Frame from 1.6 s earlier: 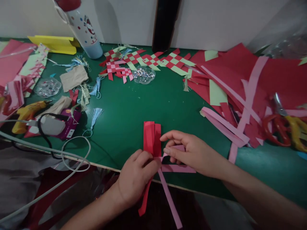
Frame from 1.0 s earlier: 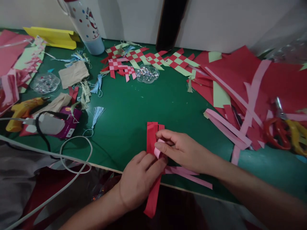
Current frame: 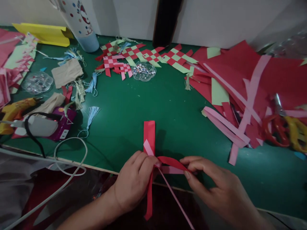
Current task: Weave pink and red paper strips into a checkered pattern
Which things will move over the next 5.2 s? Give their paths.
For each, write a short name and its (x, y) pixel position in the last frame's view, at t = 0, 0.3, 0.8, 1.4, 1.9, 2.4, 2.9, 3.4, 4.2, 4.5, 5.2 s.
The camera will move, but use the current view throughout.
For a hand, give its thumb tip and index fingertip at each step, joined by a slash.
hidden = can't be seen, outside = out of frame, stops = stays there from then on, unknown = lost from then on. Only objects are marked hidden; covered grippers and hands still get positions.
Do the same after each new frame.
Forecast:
red and pink paper strip weave: (154, 160) (155, 161) (155, 158) (153, 160) (154, 162) (158, 163) (157, 163) stops
right hand: (189, 170)/(187, 173) (192, 169)/(189, 168) (169, 149)/(165, 135) (174, 165)/(177, 140) (175, 180)/(170, 171) (176, 174)/(175, 161) (174, 175)/(169, 167) (175, 169)/(177, 147) (174, 164)/(165, 158) (169, 163)/(161, 160) unknown

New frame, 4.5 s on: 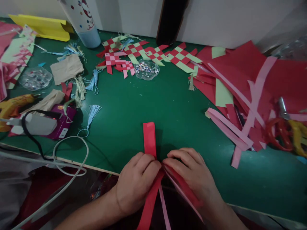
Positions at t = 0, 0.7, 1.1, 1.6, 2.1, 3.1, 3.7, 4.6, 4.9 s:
red and pink paper strip weave: (159, 167) (161, 167) (162, 168) (162, 168) (162, 166) (161, 164) (159, 157) (162, 158) (160, 153)
left hand: (159, 172)/(161, 168) (158, 168)/(161, 166) (159, 169)/(161, 164) (158, 169)/(161, 163) (160, 170)/(162, 166) (158, 170)/(163, 171) (170, 183)/(163, 163) (163, 177)/(163, 163) (164, 173)/(168, 162)

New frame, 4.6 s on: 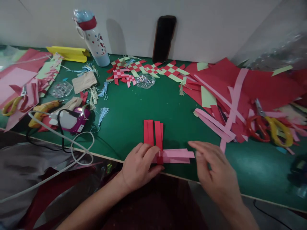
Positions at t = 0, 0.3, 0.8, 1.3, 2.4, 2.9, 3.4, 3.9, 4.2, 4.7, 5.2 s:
red and pink paper strip weave: (159, 148) (157, 143) (156, 144) (157, 147) (157, 149) (154, 146) (155, 149) (164, 153) (170, 135) (170, 138) (169, 150)
left hand: (160, 164)/(159, 151) (160, 160)/(163, 150) (162, 162)/(164, 151) (154, 158)/(160, 145) (147, 169)/(152, 157) (153, 183)/(157, 162) (149, 177)/(154, 156) (164, 160)/(167, 150) (171, 145)/(168, 139) (172, 144)/(169, 139) (171, 139)/(169, 133)
right hand: (198, 155)/(187, 145) (175, 165)/(166, 157) (174, 167)/(165, 159) (173, 167)/(165, 160) (176, 163)/(165, 154) (170, 152)/(156, 144) (162, 173)/(155, 159) (177, 156)/(171, 146) (180, 143)/(175, 128) (178, 140)/(177, 141) (176, 145)/(182, 150)

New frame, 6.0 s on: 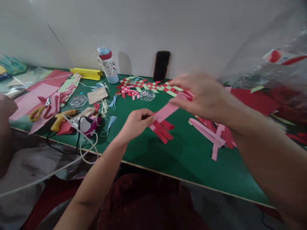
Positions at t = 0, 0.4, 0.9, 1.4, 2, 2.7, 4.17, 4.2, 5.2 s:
red and pink paper strip weave: (161, 120) (150, 124) (169, 107) (147, 140) (147, 141) (146, 139) (152, 142) (152, 142) (149, 140)
left hand: (156, 118)/(154, 122) (145, 124)/(145, 127) (159, 115)/(158, 114) (138, 149)/(139, 143) (145, 150)/(148, 153) (146, 147)/(148, 148) (149, 145)/(147, 147) (148, 145)/(147, 146) (150, 158)/(150, 150)
right hand: (172, 101)/(169, 91) (155, 132)/(154, 129) (163, 116)/(166, 119) (151, 146)/(153, 146) (157, 144)/(154, 145) (152, 125)/(150, 129) (162, 161)/(157, 162) (162, 159)/(156, 160) (159, 147)/(154, 143)

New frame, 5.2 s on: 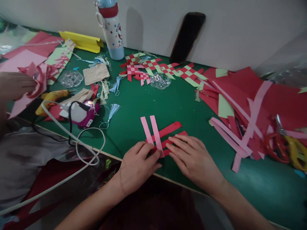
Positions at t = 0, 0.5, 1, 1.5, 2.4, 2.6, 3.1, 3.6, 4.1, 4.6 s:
left hand: (159, 162)/(159, 152) (159, 162)/(159, 151) (159, 162)/(159, 152) (159, 164)/(160, 141) (159, 164)/(161, 145) (159, 163)/(161, 147) (159, 162)/(162, 150) (159, 164)/(163, 146) (161, 164)/(162, 146) (161, 165)/(160, 144)
right hand: (172, 151)/(166, 145) (172, 157)/(165, 149) (171, 143)/(164, 135) (170, 136)/(169, 135) (168, 133)/(164, 133) (166, 131)/(163, 130) (164, 127)/(158, 127) (158, 120)/(154, 117) (167, 127)/(165, 127) (166, 131)/(162, 131)

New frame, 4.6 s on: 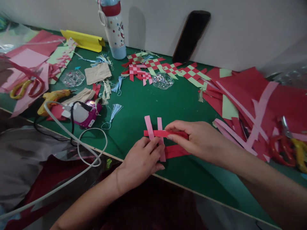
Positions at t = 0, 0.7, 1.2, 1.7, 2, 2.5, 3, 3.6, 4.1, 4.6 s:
red and pink paper strip weave: (163, 142) (163, 145) (164, 145) (165, 147) (164, 148) (164, 149) (164, 147) (162, 144) (164, 145) (167, 146)
left hand: (164, 167)/(163, 146) (163, 165)/(162, 149) (170, 169)/(166, 135) (168, 164)/(168, 131) (163, 161)/(166, 129) (165, 162)/(166, 130) (163, 164)/(161, 135) (161, 156)/(165, 140) (158, 180)/(164, 160) (162, 176)/(165, 159)
right hand: (170, 133)/(166, 132) (173, 137)/(172, 139) (174, 151)/(167, 139) (179, 161)/(171, 145) (180, 162)/(170, 148) (178, 162)/(168, 148) (172, 157)/(167, 140) (171, 159)/(165, 144) (177, 165)/(170, 151) (187, 156)/(182, 148)

